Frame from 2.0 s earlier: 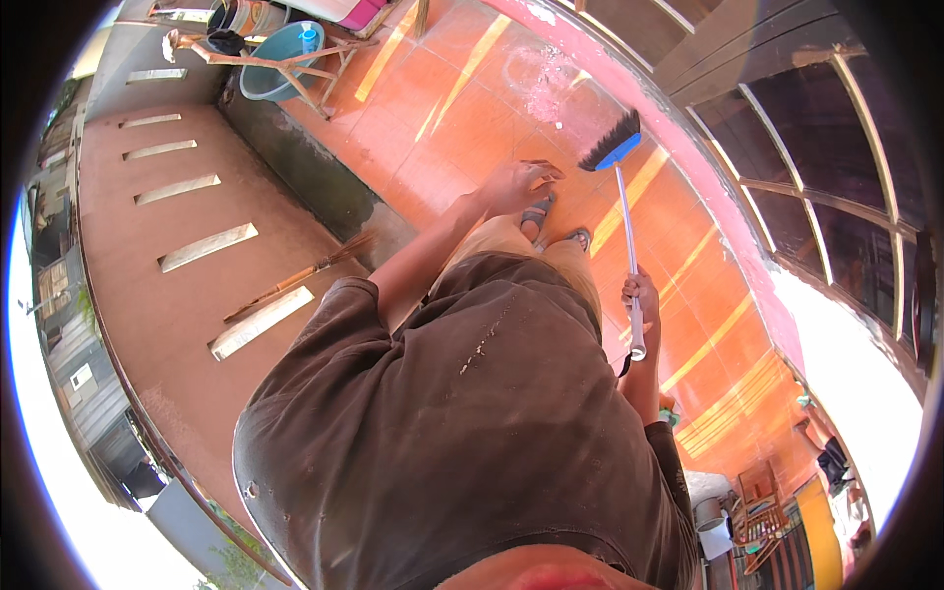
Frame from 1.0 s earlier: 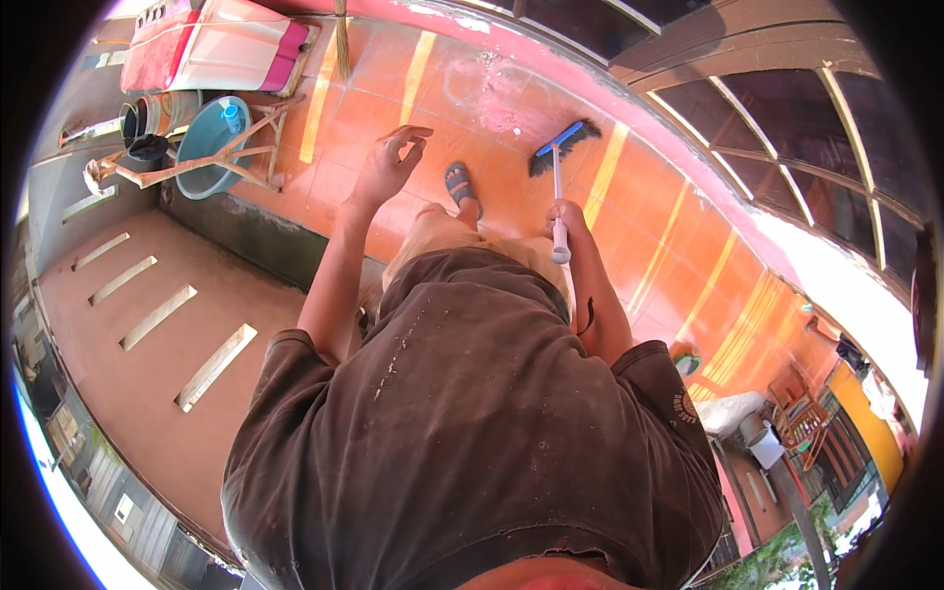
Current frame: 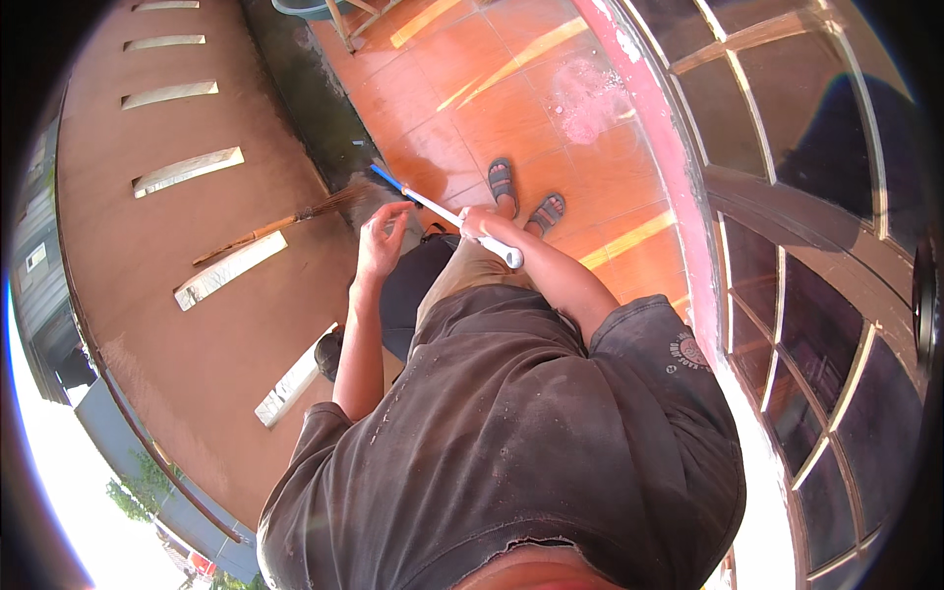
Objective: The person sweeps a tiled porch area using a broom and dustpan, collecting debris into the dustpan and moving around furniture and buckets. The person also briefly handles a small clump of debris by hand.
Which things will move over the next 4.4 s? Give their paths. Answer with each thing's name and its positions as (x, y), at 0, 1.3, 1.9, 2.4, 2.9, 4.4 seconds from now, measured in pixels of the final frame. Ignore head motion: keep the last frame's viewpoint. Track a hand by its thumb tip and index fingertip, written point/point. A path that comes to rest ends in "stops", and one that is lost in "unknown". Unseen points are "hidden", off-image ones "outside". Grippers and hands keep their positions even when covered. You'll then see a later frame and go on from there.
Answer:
blue broom with white handle: (440, 211) (354, 163) (484, 99) (374, 68) (537, 59) (484, 23)
left hand: (406, 215)/(410, 205) (284, 171)/(288, 163) (268, 150)/(274, 143) (275, 80)/(282, 73) (294, 22)/(304, 18) outside
right hand: (466, 233)/(462, 232) (376, 178)/(378, 168) (483, 125)/(490, 120) (392, 86)/(399, 82) (529, 79)/(535, 77) (451, 43)/(466, 53)

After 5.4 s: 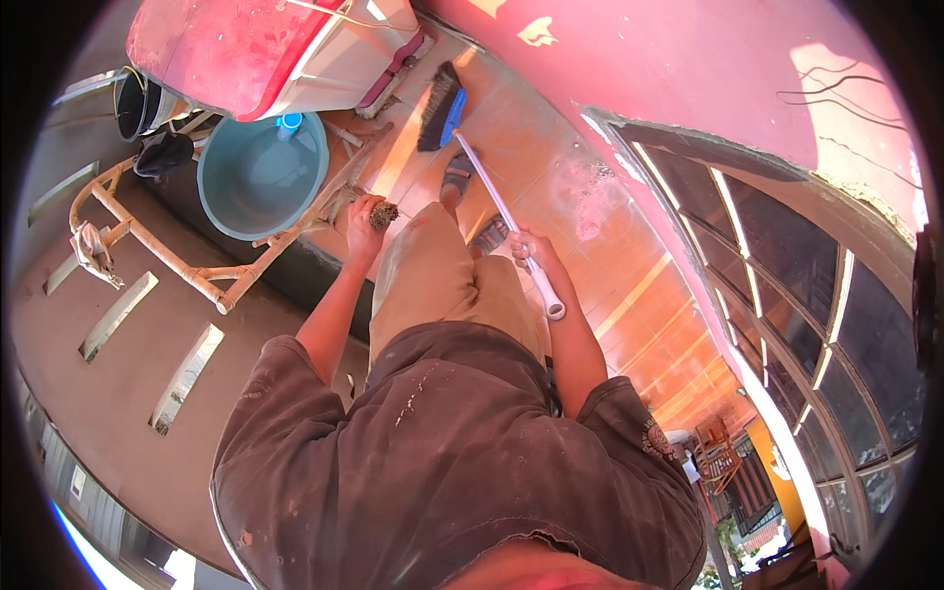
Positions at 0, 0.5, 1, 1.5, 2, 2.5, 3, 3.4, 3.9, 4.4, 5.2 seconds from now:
blue broom with white handle: (493, 195) (591, 287) (602, 287) (581, 315) (451, 298) (401, 297) (370, 268) (366, 259) (359, 272) (336, 295) (253, 268)
short brown stick-bundle broom: (358, 206) (370, 239) (351, 272) (334, 340) (323, 396) (271, 411) (207, 387) (162, 351) (111, 263) (107, 245) (75, 202)
left hand: (389, 219)/(385, 200) (379, 248)/(376, 232) (362, 282)/(356, 269) (342, 342)/(327, 338) (319, 397)/(314, 399) (266, 416)/(262, 414) (203, 393)/(201, 392) (156, 353)/(158, 352) (111, 257)/(110, 257) (108, 239)/(108, 243) (79, 192)/(78, 195)
right hand: (513, 232)/(513, 224) (582, 326)/(588, 318) (592, 307)/(592, 308) (582, 345)/(584, 343) (481, 312)/(485, 319) (416, 300)/(420, 302) (372, 262)/(369, 263) (377, 260)/(378, 263) (369, 298)/(369, 302) (337, 308)/(338, 310) (262, 298)/(260, 302)

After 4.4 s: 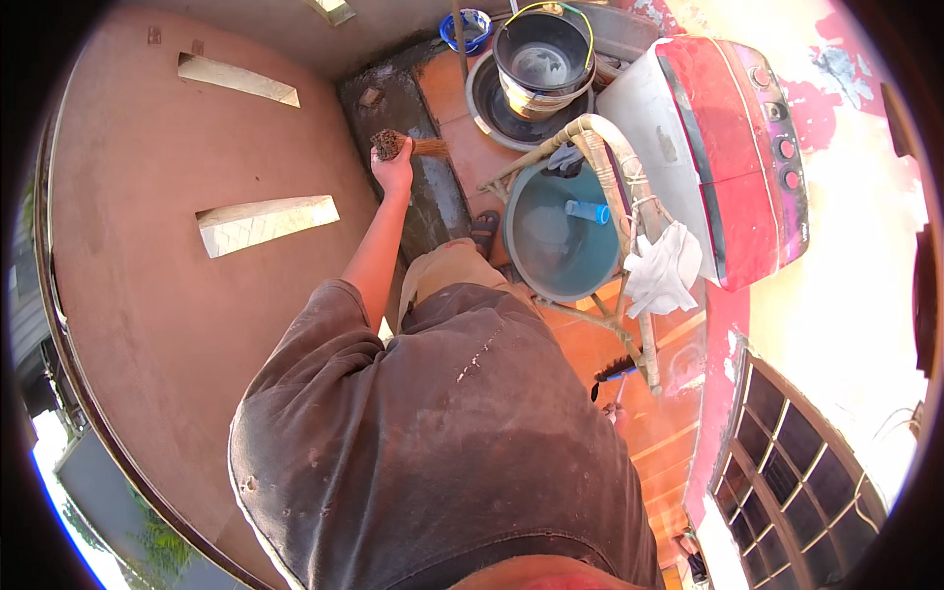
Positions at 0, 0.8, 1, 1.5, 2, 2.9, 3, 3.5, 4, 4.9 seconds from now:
blue broom with white handle: (619, 391) (577, 337) (569, 355) (530, 363) (519, 359) (531, 342) (532, 345) (519, 353) (520, 324) (557, 383)
short brown stick-bundle broom: (409, 146) (412, 45) (448, 8) outside outside outside outside stops
left hand: (407, 138)/(392, 139) (418, 36)/(405, 34) (454, 2)/outside outside outside outside outside outside (485, 29)/(490, 28) (640, 215)/(652, 215)
right hand: (618, 400)/(613, 401) (586, 370)/(581, 372) (574, 374)/(570, 376) (538, 393)/(536, 395) (537, 393)/(535, 393) (544, 385)/(540, 384) (543, 386)/(540, 385) (523, 381)/(523, 378) (499, 337)/(495, 342) (530, 384)/(529, 385)

